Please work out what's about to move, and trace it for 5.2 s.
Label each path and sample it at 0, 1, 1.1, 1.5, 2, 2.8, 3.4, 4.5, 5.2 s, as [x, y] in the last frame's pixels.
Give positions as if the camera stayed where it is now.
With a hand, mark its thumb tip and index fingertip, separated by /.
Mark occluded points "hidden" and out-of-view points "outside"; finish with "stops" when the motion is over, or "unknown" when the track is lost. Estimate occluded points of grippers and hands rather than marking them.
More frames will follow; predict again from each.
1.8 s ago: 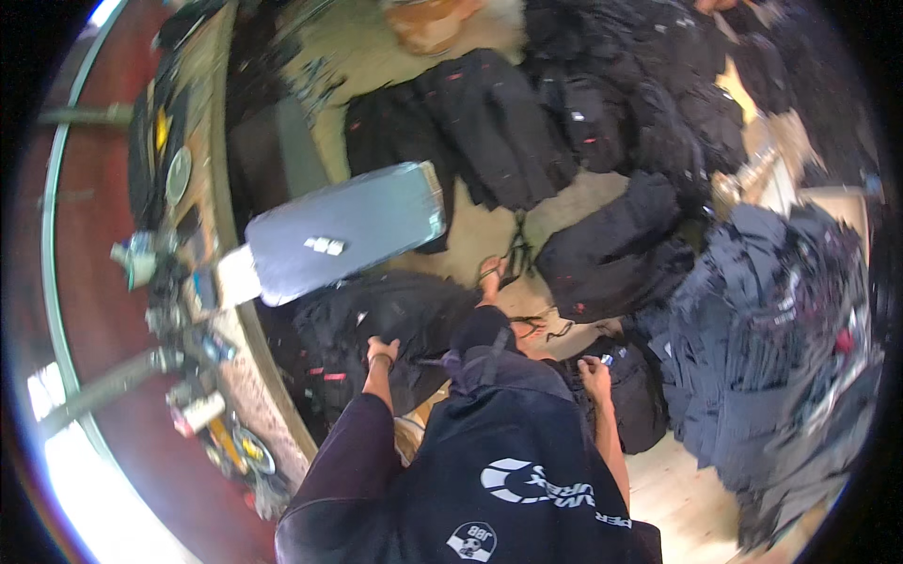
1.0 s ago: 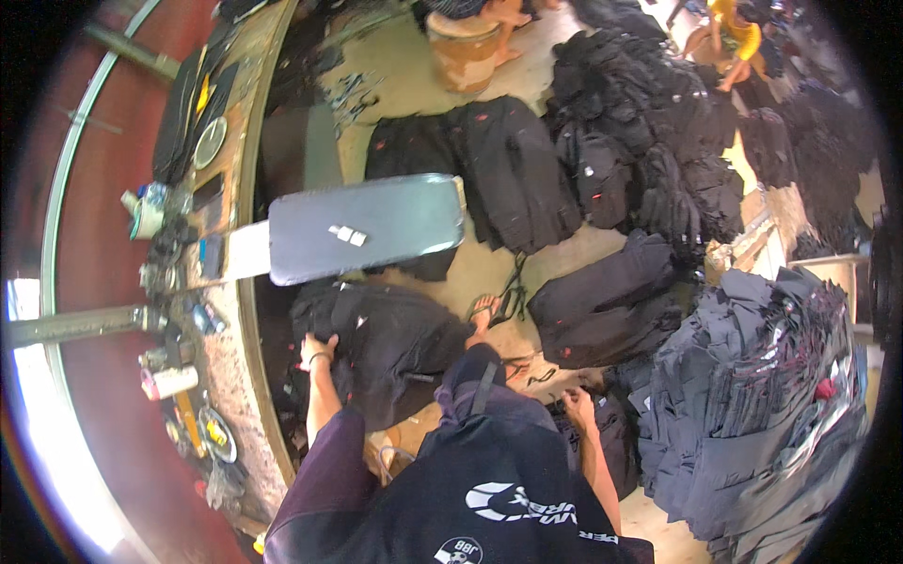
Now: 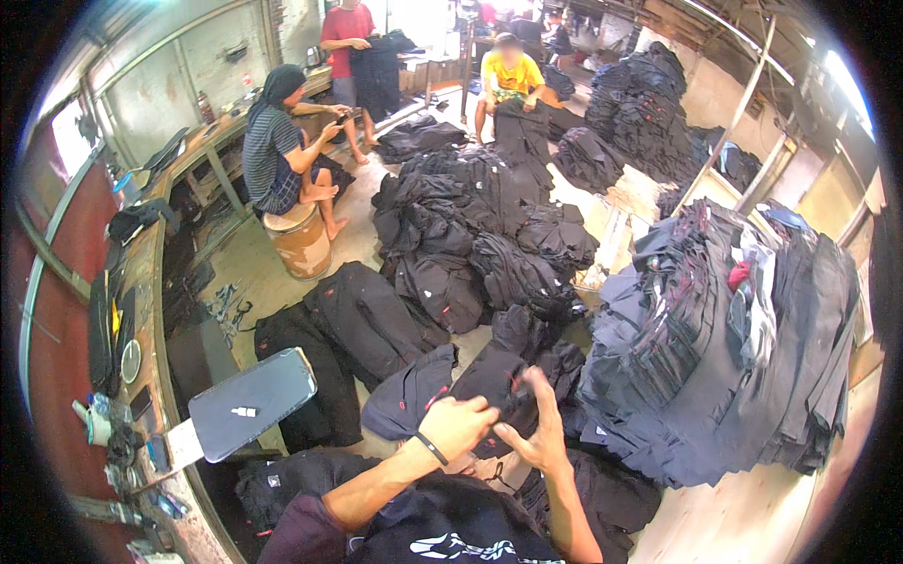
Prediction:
black trousers: [430, 395] [434, 446] [444, 444] [514, 345] [456, 400] [489, 404] [482, 413] [393, 426] [597, 451]
left hand: [484, 429]/[486, 418] [378, 427]/[377, 425] [384, 415]/[384, 414] [448, 275]/[465, 273] [412, 348]/[406, 341] [431, 375]/[440, 354] [433, 377]/[432, 356] [384, 355]/[390, 357] [521, 391]/[530, 370]
right hand: [502, 422]/[533, 373] [471, 465]/[474, 462] [489, 469]/[492, 467] [627, 338]/[633, 326] [547, 420]/[537, 410] [548, 430]/[553, 424] [541, 434]/[547, 424] [477, 487]/[477, 483] [623, 497]/[628, 505]

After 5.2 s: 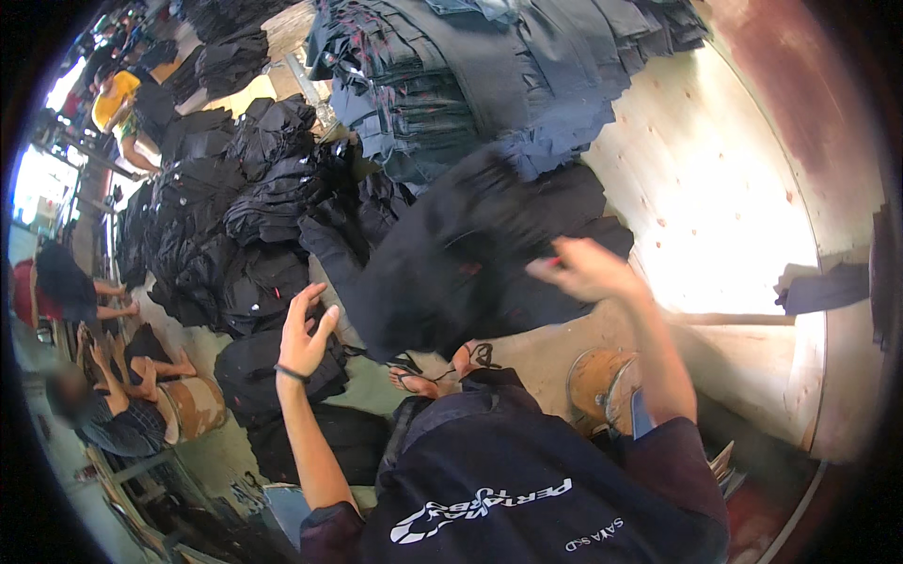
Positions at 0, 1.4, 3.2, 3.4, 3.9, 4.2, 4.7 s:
black trousers: [459, 261] [538, 253] stops
black trousers: hidden [428, 488] [415, 505] [405, 468] [380, 407] [280, 354] [319, 367]
left hand: [336, 321]/[322, 293] [430, 477]/[423, 492] [411, 487]/[400, 489] [422, 415]/[405, 404] [336, 439]/[321, 436] [198, 382]/[204, 386] [247, 390]/[250, 386]
right hand: [533, 272]/[552, 260] [437, 330]/[438, 321] [405, 373]/[390, 358] [389, 398]/[364, 389] [412, 334]/[404, 336] [308, 221]/[292, 231] [345, 266]/[346, 268]

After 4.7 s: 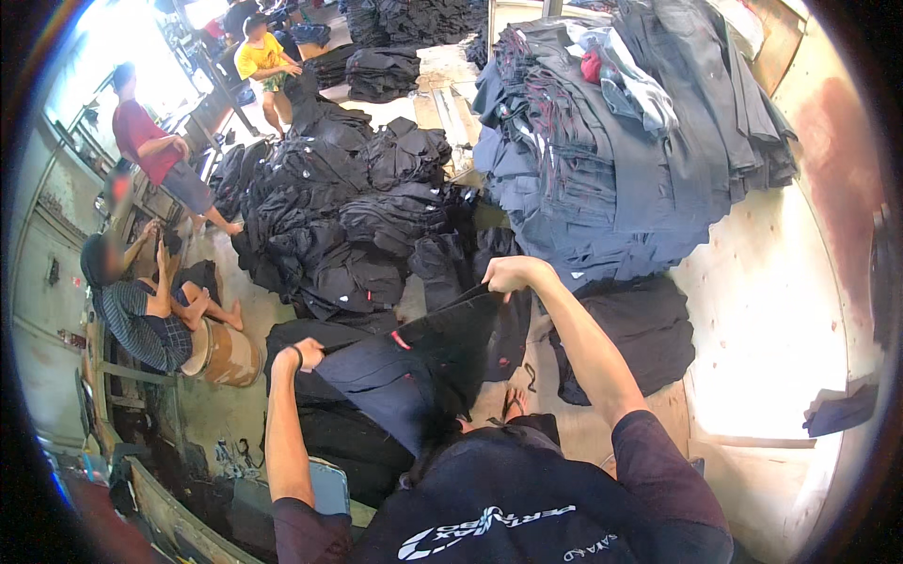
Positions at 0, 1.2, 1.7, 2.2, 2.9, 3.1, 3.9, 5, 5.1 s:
black trousers: [416, 369] [474, 363] [562, 387] [737, 352] [617, 339] stops
black trousers: [432, 550] [432, 550] [432, 550] [432, 550] [432, 550] [432, 550] [446, 523] [483, 415] [482, 388]
left hand: [326, 362]/[328, 360] [387, 358]/[381, 356] [501, 347]/[509, 337] [703, 260]/[711, 258] [435, 495]/[433, 497] [455, 521]/[440, 528] [427, 548]/[422, 558] [440, 440]/[428, 435] [417, 404]/[412, 403]
right hand: [490, 289]/[487, 292] [542, 311]/[548, 307] [660, 362]/[658, 356] [797, 404]/[800, 396] [595, 416]/[595, 415] [579, 379]/[579, 377] [556, 383]/[557, 376] [527, 385]/[524, 382] [524, 348]/[529, 350]

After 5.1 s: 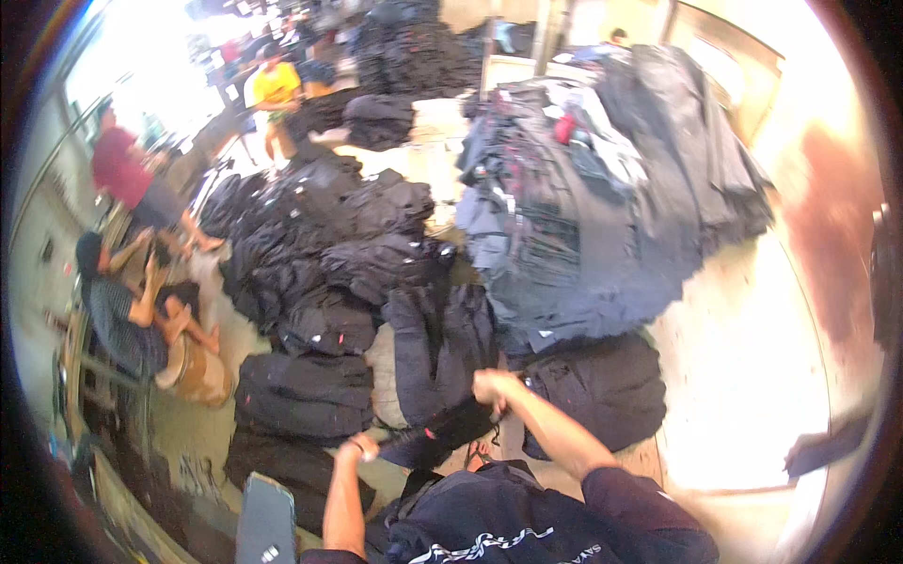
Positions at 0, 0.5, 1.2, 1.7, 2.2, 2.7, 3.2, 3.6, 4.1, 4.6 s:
black trousers: [435, 434] [387, 430] [422, 318] [445, 352] stops
left hand: [372, 443]/[368, 443] [330, 429]/[334, 418] [327, 293]/[328, 280] [398, 418]/[383, 394] [386, 494]/[382, 498] [381, 482]/[381, 485] [380, 499]/[377, 502] [305, 428]/[302, 419] [335, 414]/[333, 408] [381, 442]/[374, 438]
right hand: [475, 398]/[481, 401] [438, 378]/[434, 370] [482, 270]/[478, 259] [498, 420]/[505, 400] [497, 451]/[501, 448] [486, 411]/[493, 417] [477, 433]/[484, 432] [501, 468]/[504, 470] [500, 456]/[502, 457] [528, 504]/[527, 507]

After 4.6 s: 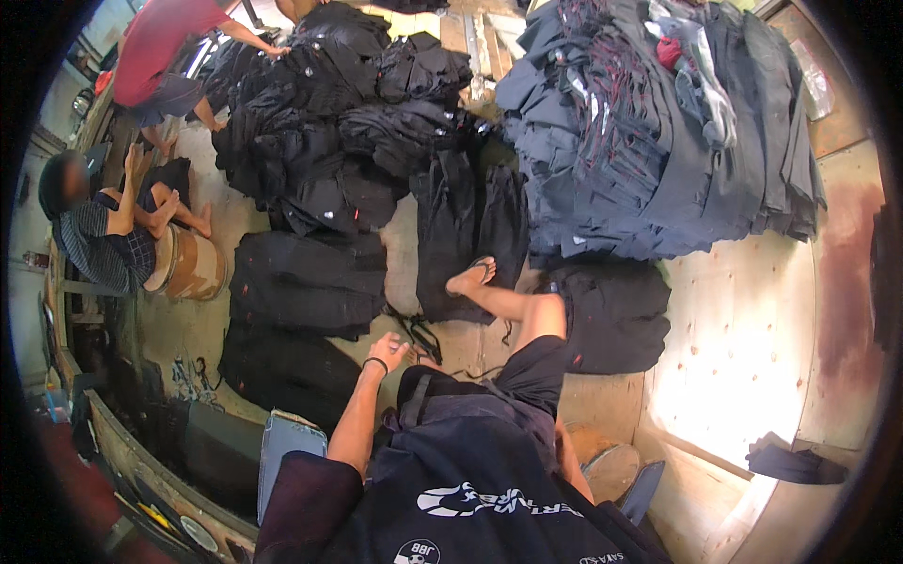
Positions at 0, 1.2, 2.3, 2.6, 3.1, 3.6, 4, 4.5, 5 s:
black trousers: hidden [416, 467] [452, 363] [459, 381] [458, 359] [380, 254] [350, 293] [560, 317] [674, 310]
left hand: [408, 347]/[398, 341] [411, 514]/[401, 531] [443, 389]/[409, 386] [412, 402]/[378, 395] [403, 380]/[386, 379] [251, 246]/[266, 217] [287, 287]/[288, 283] [605, 248]/[601, 245] [680, 259]/[688, 255]
right hand: [549, 426]/[546, 427] [537, 299]/[537, 295] [499, 360]/[490, 345] [531, 368]/[523, 358] [532, 332]/[536, 323] [508, 171]/[502, 164] [462, 296]/[457, 297] [682, 377]/[676, 364] [687, 400]/[701, 393]

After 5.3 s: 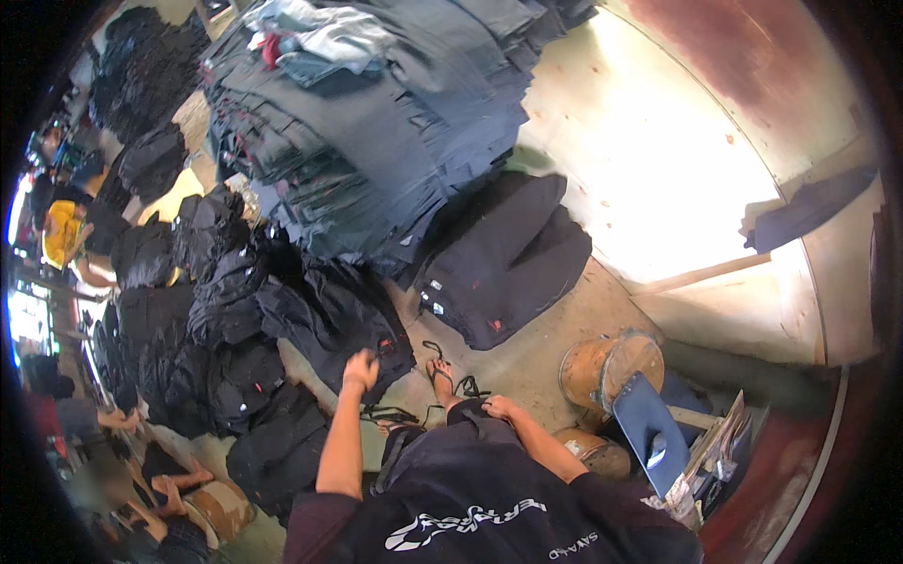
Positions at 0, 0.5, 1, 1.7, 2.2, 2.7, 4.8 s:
black trousers: outside outside outside [378, 563] [365, 552] outside [256, 463]
left hand: [380, 364]/[375, 359] [420, 502]/[422, 501] [479, 552]/outside [399, 504]/[394, 499] [376, 517]/[361, 527] [359, 536]/[357, 533] [272, 471]/[260, 470]
right hand: [479, 403]/[485, 395] [432, 346]/[432, 341] [362, 425]/[361, 416] [370, 474]/[352, 462] [371, 466]/[371, 453] [315, 476]/[317, 467] [329, 417]/[331, 405]

